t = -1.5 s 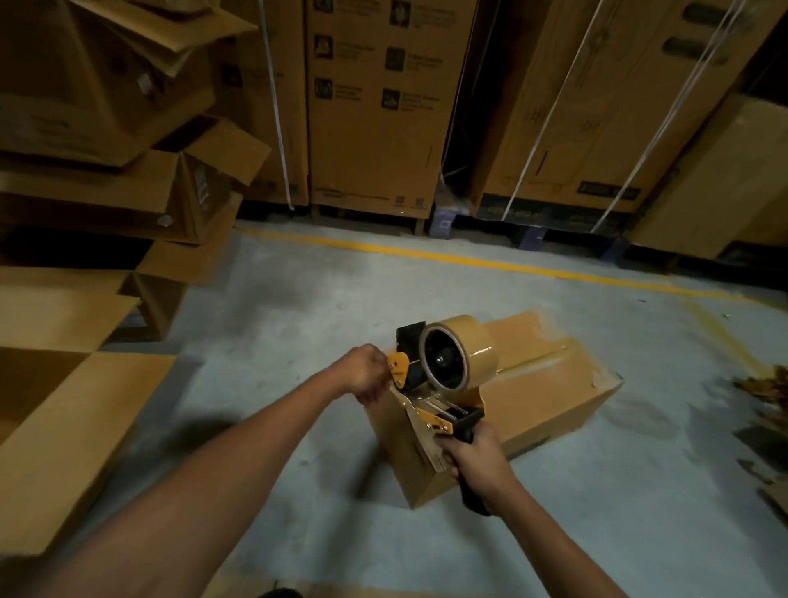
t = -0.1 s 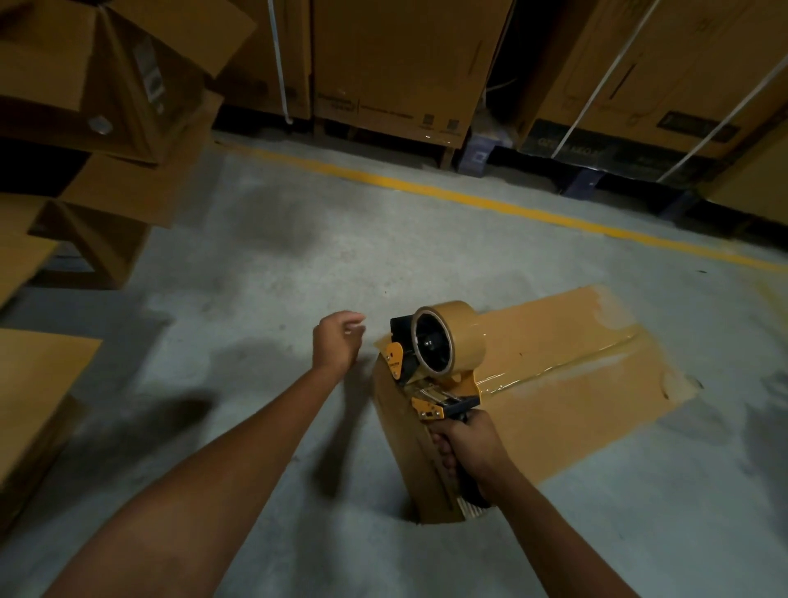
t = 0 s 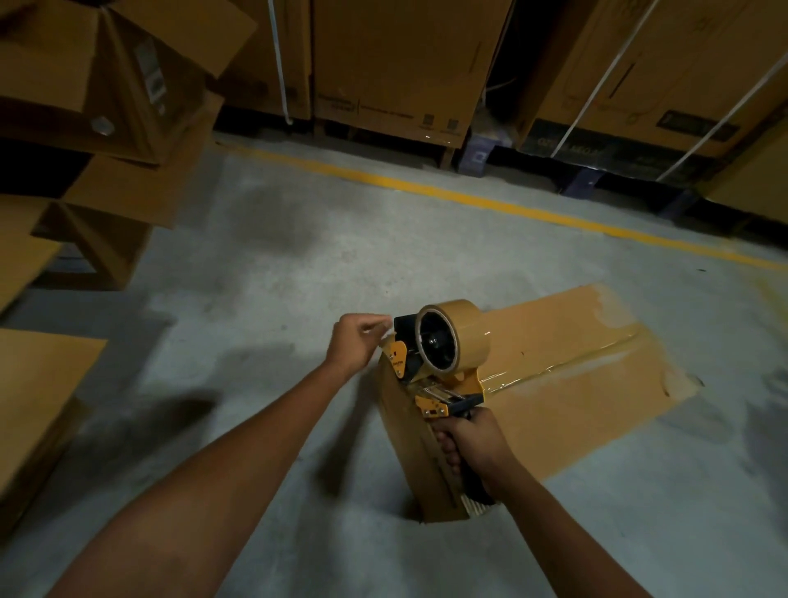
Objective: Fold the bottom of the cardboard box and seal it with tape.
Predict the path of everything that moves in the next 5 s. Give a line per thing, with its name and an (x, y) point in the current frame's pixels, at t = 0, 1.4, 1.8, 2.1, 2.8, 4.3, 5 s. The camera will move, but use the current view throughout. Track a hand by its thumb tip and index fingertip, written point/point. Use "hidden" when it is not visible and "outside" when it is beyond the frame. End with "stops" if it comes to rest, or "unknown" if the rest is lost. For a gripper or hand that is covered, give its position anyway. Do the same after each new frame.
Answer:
taped cardboard box: (529, 392) (530, 376) (521, 369) (518, 366) (520, 374) (519, 377) (512, 375)
yellow and black tape dispenser: (440, 374) (485, 475) (509, 517) (512, 527) (525, 561) (579, 597) (677, 581)
left hand: (389, 325)/(392, 327) (422, 372)/(414, 342) (439, 392)/(410, 345) (443, 381)/(404, 342) (447, 408)/(402, 369) (479, 514)/(452, 439) (506, 505)/(496, 455)
right hand: (434, 426)/(440, 438) (493, 545)/(500, 558) (511, 593)/outside outside outside outside outside

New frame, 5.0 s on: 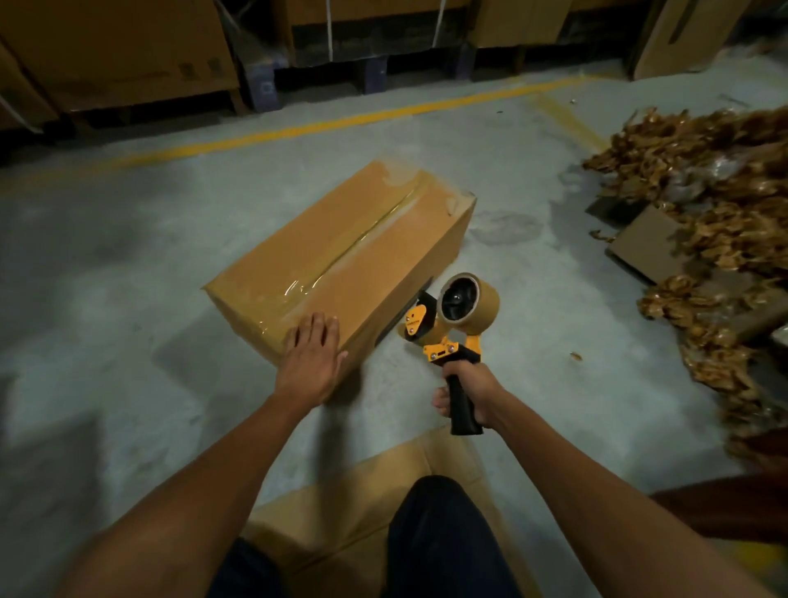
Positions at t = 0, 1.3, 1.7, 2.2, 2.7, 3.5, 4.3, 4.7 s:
taped cardboard box: (351, 265) (356, 261) (365, 259) (362, 262) (365, 263) (363, 264) (274, 314) (248, 329)
yellow and black tape dispenser: (451, 333) (478, 318) stops
left hand: (344, 354)/(329, 325) (321, 314)/(318, 310) (281, 304)/(280, 291) (273, 296)/(236, 289) (267, 297)/(257, 278) (318, 290)/(318, 265) (236, 301)/(221, 296) (299, 266)/(290, 251)
right hand: (443, 379)/(443, 382) (342, 301)/(334, 304) (291, 345)/(289, 311) (283, 343)/(286, 314) (280, 334)/(286, 313) (318, 303)/(326, 285) (227, 355)/(254, 325) (333, 269)/(351, 242)

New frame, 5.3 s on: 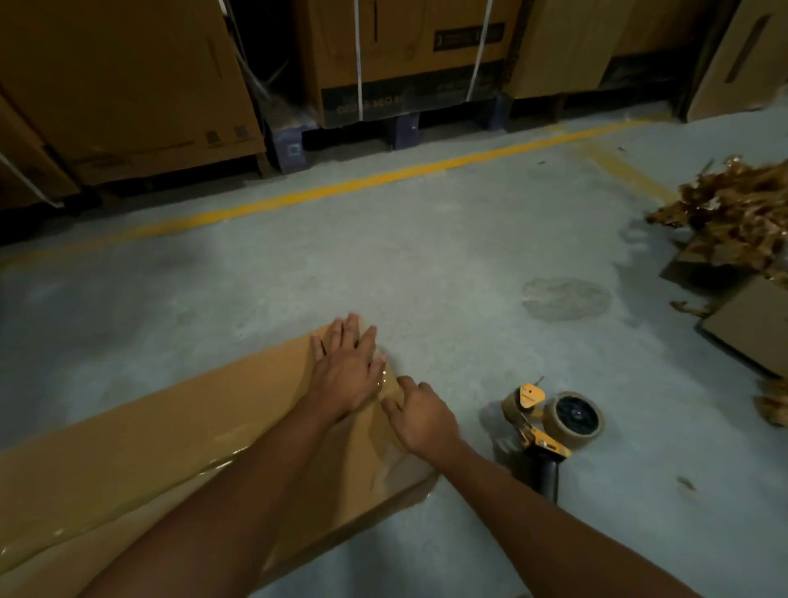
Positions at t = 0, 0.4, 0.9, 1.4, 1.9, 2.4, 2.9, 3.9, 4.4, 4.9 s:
taped cardboard box: (222, 475) (287, 481) (283, 460) (263, 496) (263, 496) (263, 496) (263, 496) (263, 496) (263, 496) (267, 506)
yellow and black tape dispenser: (550, 429) (550, 429) (549, 433) (528, 370) (520, 465) (537, 532) (495, 415) (430, 341) (419, 352) (415, 343)
left hand: (380, 354)/(371, 324) (382, 355)/(359, 345) (380, 355)/(359, 341) (413, 313)/(409, 339) (358, 491)/(388, 452) (351, 564)/(372, 525) (342, 391)/(360, 387) (355, 315)/(345, 315) (312, 323)/(309, 325) (359, 333)/(355, 346)
right hand: (384, 393)/(396, 385) (409, 382)/(407, 387) (521, 453)/(532, 459) (506, 426)/(505, 428) (531, 574)/(538, 578) outside (491, 511)/(491, 506) (428, 387)/(437, 399) (414, 387)/(429, 404) (421, 386)/(432, 391)

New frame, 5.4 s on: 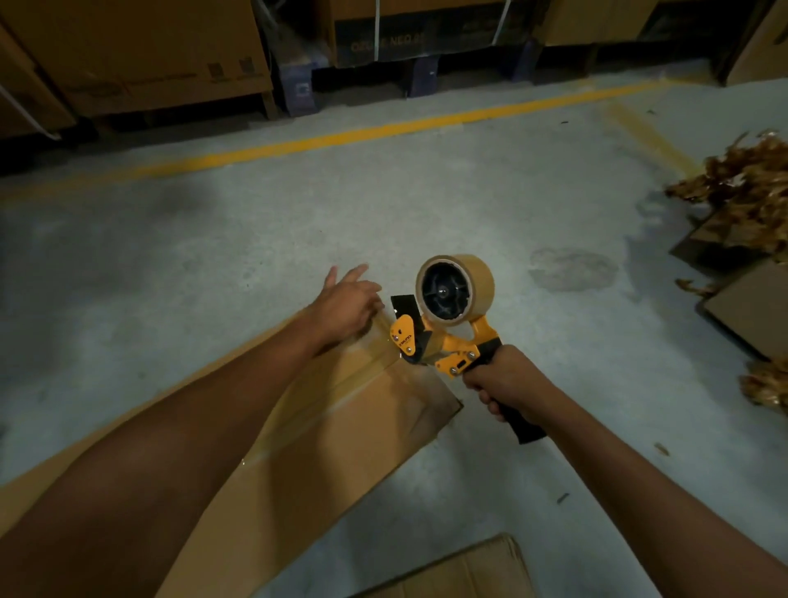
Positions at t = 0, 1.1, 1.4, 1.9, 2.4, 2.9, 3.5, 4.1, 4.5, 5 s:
taped cardboard box: (252, 456) (220, 459) (223, 454) (219, 461) (267, 452) (269, 442) (273, 445) (279, 438) (265, 451) (339, 319)
yellow and black tape dispenser: (451, 333) (512, 398) (510, 400) (530, 471) (528, 436) (515, 407) stops
left hand: (375, 303)/(380, 307) (417, 350)/(421, 351) (426, 388)/(455, 373) (437, 389)/(441, 367) (483, 436)/(464, 427) (479, 437)/(469, 438) (421, 354)/(416, 330) (389, 311)/(376, 307) (387, 322)/(355, 292) (403, 390)/(403, 357)
right hand: (468, 382)/(474, 385) (529, 459)/(538, 461) (526, 459)/(538, 462) (553, 521)/(563, 538) (519, 485)/(524, 486) (498, 425)/(507, 440) (445, 386)/(439, 388) (410, 372)/(399, 333) (406, 355)/(409, 370) (399, 404)/(396, 419)

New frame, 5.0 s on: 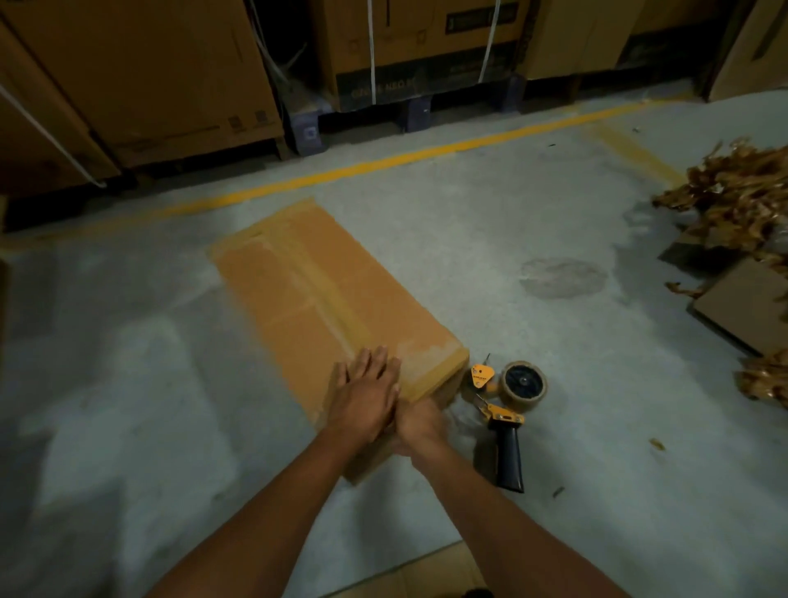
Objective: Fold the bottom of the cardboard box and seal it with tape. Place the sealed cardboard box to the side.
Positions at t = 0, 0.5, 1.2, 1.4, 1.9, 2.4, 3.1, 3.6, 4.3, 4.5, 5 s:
taped cardboard box: (339, 323) (342, 321) (446, 99) (477, 115) (477, 181) (483, 166) (472, 174) stops
left hand: (395, 383)/(395, 354) (305, 359)/(269, 367) (404, 93)/(374, 101) (456, 119)/(430, 123) (472, 185)/(442, 181) (478, 144)/(458, 181) (209, 75)/(240, 93) unknown
right hand: (391, 394)/(391, 411) (416, 324)/(442, 325) (540, 98)/(539, 113) (560, 110)/(560, 123) (539, 181)/(554, 173) (534, 175)/(545, 164) (406, 87)/(404, 81) outside unknown

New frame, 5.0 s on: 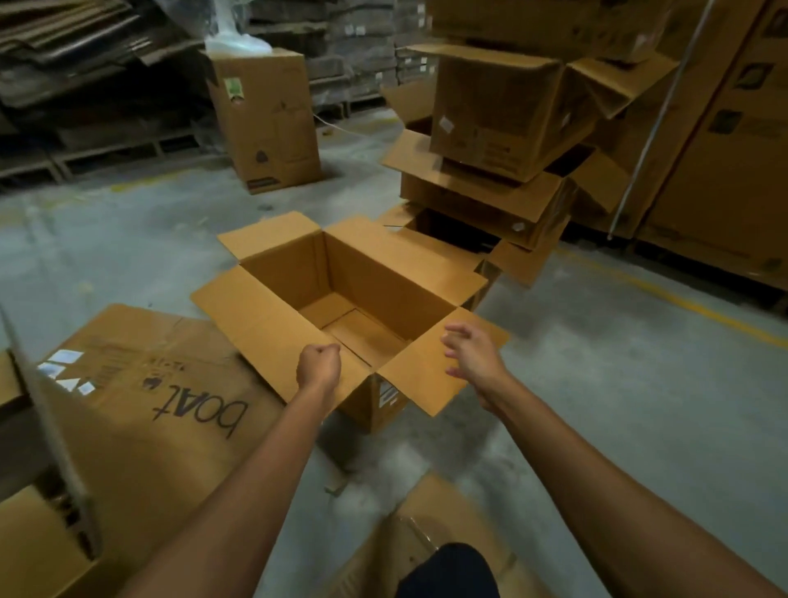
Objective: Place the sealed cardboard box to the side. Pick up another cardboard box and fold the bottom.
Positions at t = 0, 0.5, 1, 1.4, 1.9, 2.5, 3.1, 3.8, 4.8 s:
open cardboard box: (345, 314) (353, 310) (388, 322) (496, 381) (776, 542) (744, 482) (721, 469) (773, 510) (714, 436)
left hand: (334, 347)/(333, 353) (365, 365)/(315, 363) (370, 354)/(338, 334) (493, 378)/(483, 367) (692, 459)/(703, 462) (623, 474)/(627, 438) (620, 490)/(605, 479) (643, 485)/(666, 514) (674, 495)/(662, 476)
right hand: (443, 334)/(442, 326) (410, 384)/(387, 360) (437, 383)/(443, 350) (586, 379)/(580, 361) outside (732, 559)/(753, 578) (724, 588)/(742, 573) outside (697, 520)/(706, 496)

